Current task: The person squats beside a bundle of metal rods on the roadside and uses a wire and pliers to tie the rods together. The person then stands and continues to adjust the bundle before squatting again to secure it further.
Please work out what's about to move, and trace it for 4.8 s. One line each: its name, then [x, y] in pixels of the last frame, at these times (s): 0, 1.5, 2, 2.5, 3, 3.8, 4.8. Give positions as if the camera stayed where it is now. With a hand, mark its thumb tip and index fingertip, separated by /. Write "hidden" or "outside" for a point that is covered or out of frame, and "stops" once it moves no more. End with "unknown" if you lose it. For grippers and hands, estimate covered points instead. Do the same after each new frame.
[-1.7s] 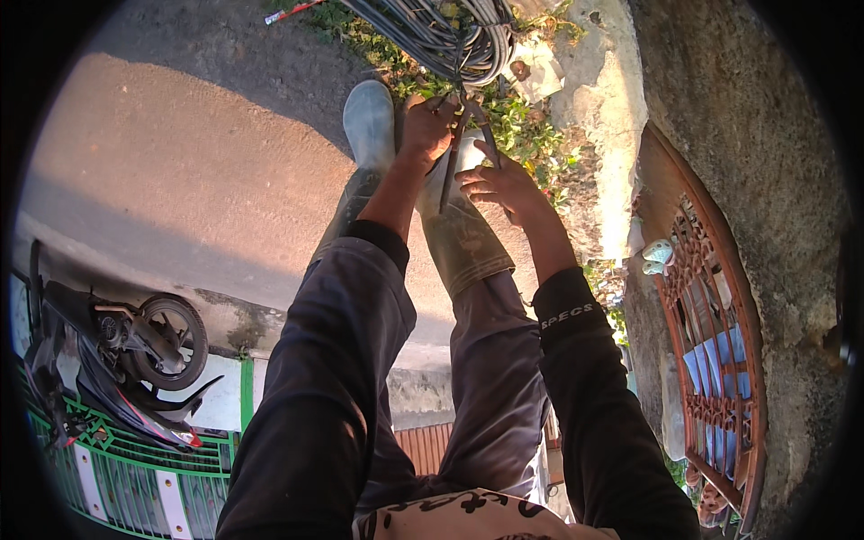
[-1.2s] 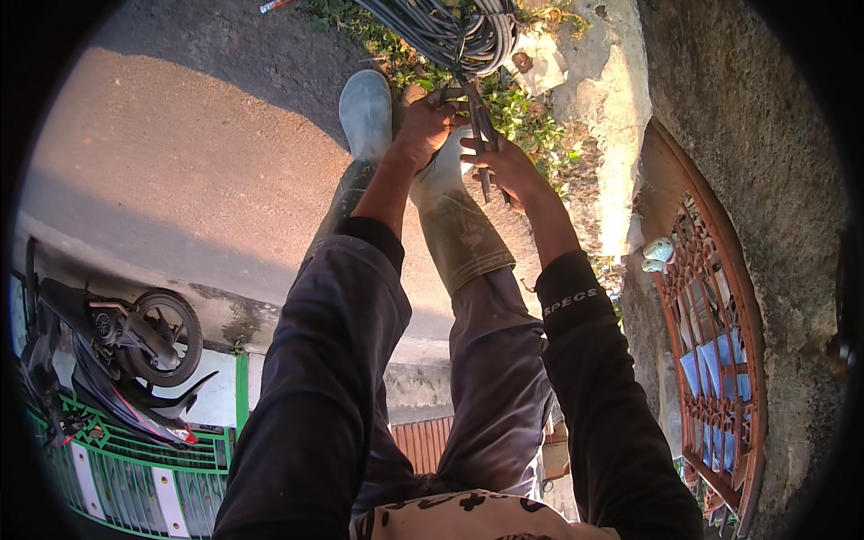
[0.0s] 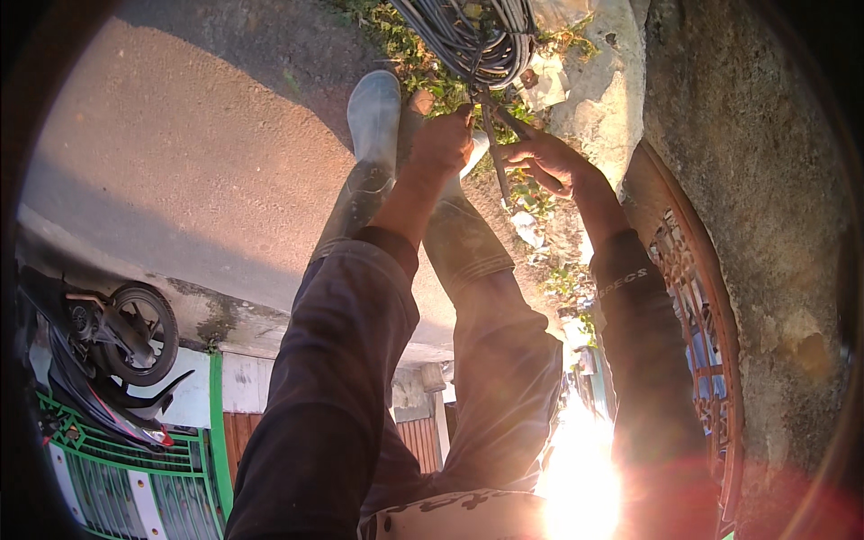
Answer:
long-handled metal pliers: [494, 127] hidden [463, 116] [474, 105] [472, 108] [485, 129] [504, 134]
left hand: [470, 126]/[469, 113] [459, 121]/[447, 120] [438, 114]/[430, 112] [454, 103]/[442, 116] [463, 99]/[459, 117] [498, 135]/[470, 136] [504, 112]/[513, 124]
right hand: [504, 151]/[498, 115] [421, 169]/[417, 166] [464, 171]/[452, 188] [510, 151]/[495, 171] [508, 139]/[487, 156] [486, 169]/[474, 171] [508, 183]/[512, 160]

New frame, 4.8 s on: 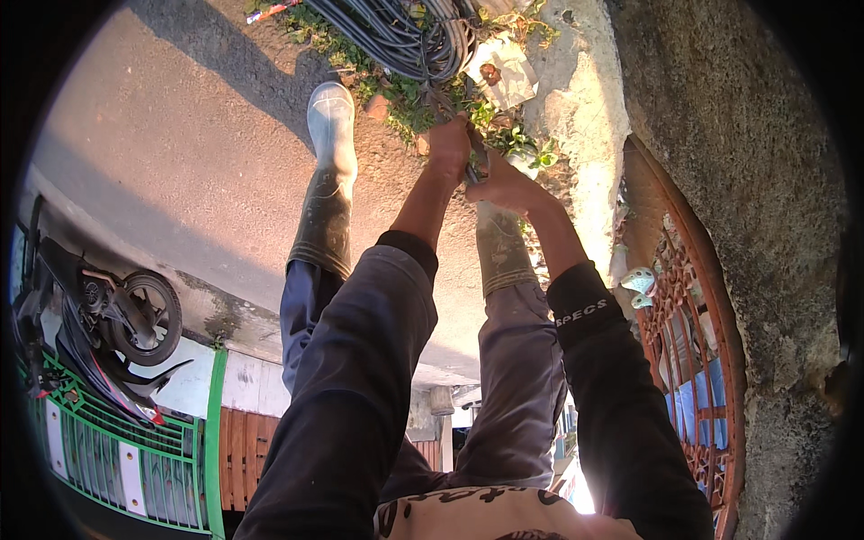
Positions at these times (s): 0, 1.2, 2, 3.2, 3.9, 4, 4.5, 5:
long-handled metal pliers: [463, 132] [457, 139] [469, 116] [468, 133] [483, 106] [487, 104] [460, 136] [433, 117]
left hand: [464, 110]/[474, 122] [469, 110]/[465, 117] [472, 89]/[475, 101] [469, 106]/[469, 110] [478, 87]/[468, 89] [482, 88]/[473, 90] [470, 106]/[464, 110] [446, 110]/[441, 121]
right hand: [463, 183]/[477, 161] [441, 188]/[480, 164] [470, 145]/[483, 119] [478, 166]/[503, 141] [502, 141]/[505, 117] [500, 139]/[506, 115] [446, 164]/[479, 154] [428, 164]/[432, 155]

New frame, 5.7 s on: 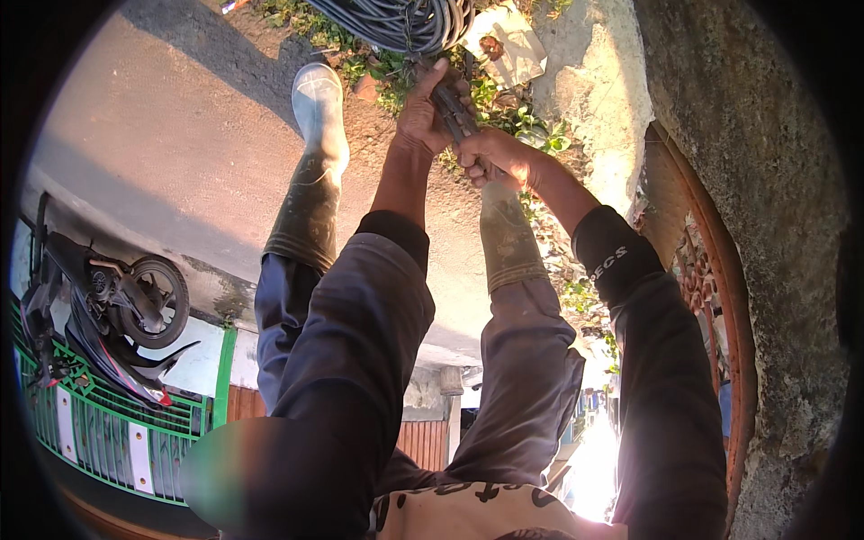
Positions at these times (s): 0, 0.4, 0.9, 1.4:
long-handled metal pliers: [455, 116] [449, 122] [488, 82] [495, 74]
left hand: [442, 62]/[455, 72] [446, 71]/[454, 76] [476, 53]/[476, 58] [481, 44]/[474, 47]
right hand: [460, 157]/[459, 156] [449, 155]/[453, 155] [520, 112]/[522, 90] [530, 97]/[522, 69]

